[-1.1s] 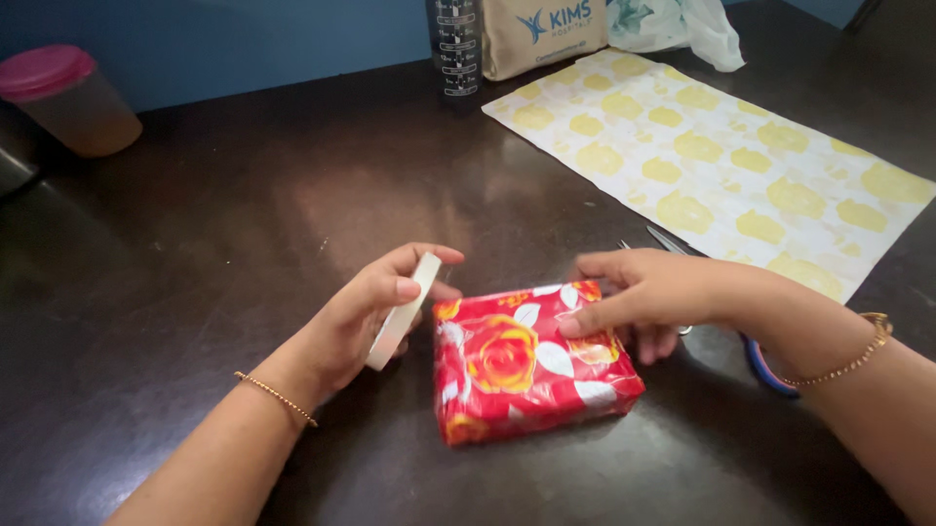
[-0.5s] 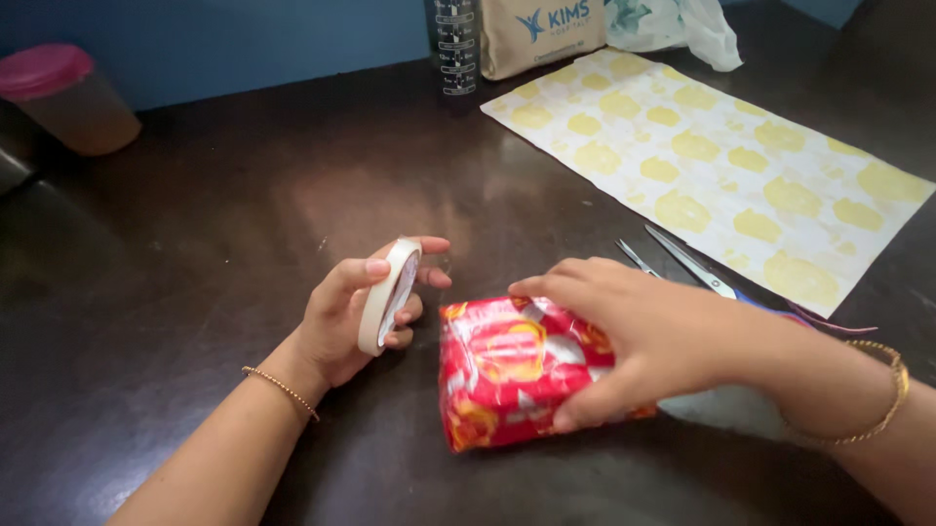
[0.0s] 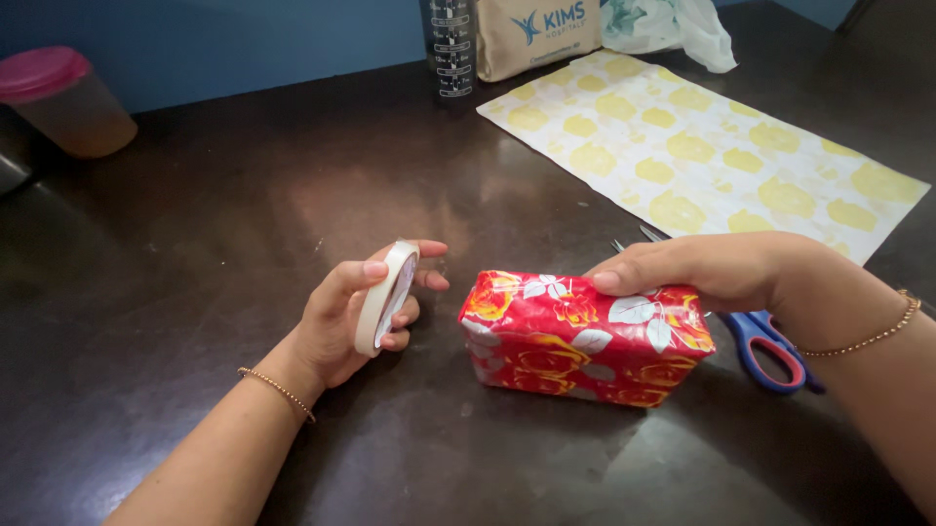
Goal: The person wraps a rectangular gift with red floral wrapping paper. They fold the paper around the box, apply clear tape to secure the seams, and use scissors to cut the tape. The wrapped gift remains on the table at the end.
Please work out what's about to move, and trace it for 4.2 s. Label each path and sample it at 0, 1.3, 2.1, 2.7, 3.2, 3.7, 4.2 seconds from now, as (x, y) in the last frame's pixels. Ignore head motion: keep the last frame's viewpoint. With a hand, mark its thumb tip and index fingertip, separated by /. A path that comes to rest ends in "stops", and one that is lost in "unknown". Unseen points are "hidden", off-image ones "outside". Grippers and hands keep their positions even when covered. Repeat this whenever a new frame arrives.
gift box wrapped in red floral paper: (582, 336) (552, 308) (537, 359) stops
roll of clear tape: (386, 298) (383, 302) (391, 300) (395, 300) (433, 323) (468, 333) (438, 308)
left hand: (378, 267)/(438, 250) (376, 269)/(437, 254) (388, 268)/(442, 251) (391, 268)/(445, 253) (453, 341)/(465, 262) (496, 378)/(495, 277) (468, 332)/(440, 258)
right hand: (597, 278)/(576, 301) (555, 255)/(536, 182) (532, 302)/(532, 245) (509, 399)/(472, 300) (556, 279)/(544, 257) (523, 343)/(512, 319) (524, 328)/(523, 317)

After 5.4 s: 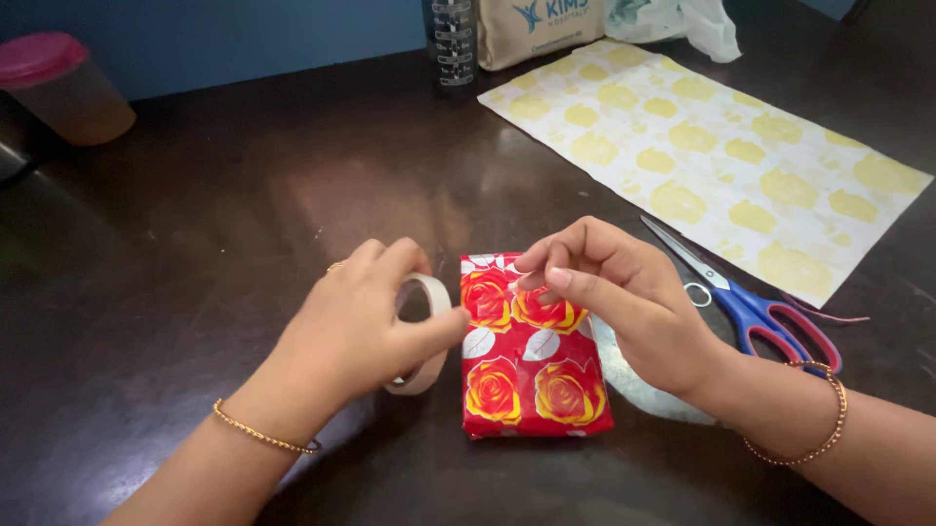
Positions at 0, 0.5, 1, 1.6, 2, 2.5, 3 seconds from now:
gift box wrapped in red floral paper: (534, 346) (534, 346) (534, 346) (535, 349) (519, 249) (530, 243) (522, 249)
roll of clear tape: (414, 333) (426, 354) (406, 306) (420, 325) (421, 287) (444, 331) (426, 336)
left hand: (457, 328)/(417, 285) (476, 371)/(454, 296) (446, 315)/(426, 246) (464, 329)/(460, 297) (467, 312)/(456, 213) (490, 354)/(474, 278) (478, 337)/(456, 286)
right hand: (563, 272)/(548, 274) (556, 261)/(555, 261) (542, 274)/(561, 282) (544, 264)/(561, 256) (580, 234)/(598, 219) (583, 259)/(602, 250) (576, 249)/(595, 244)

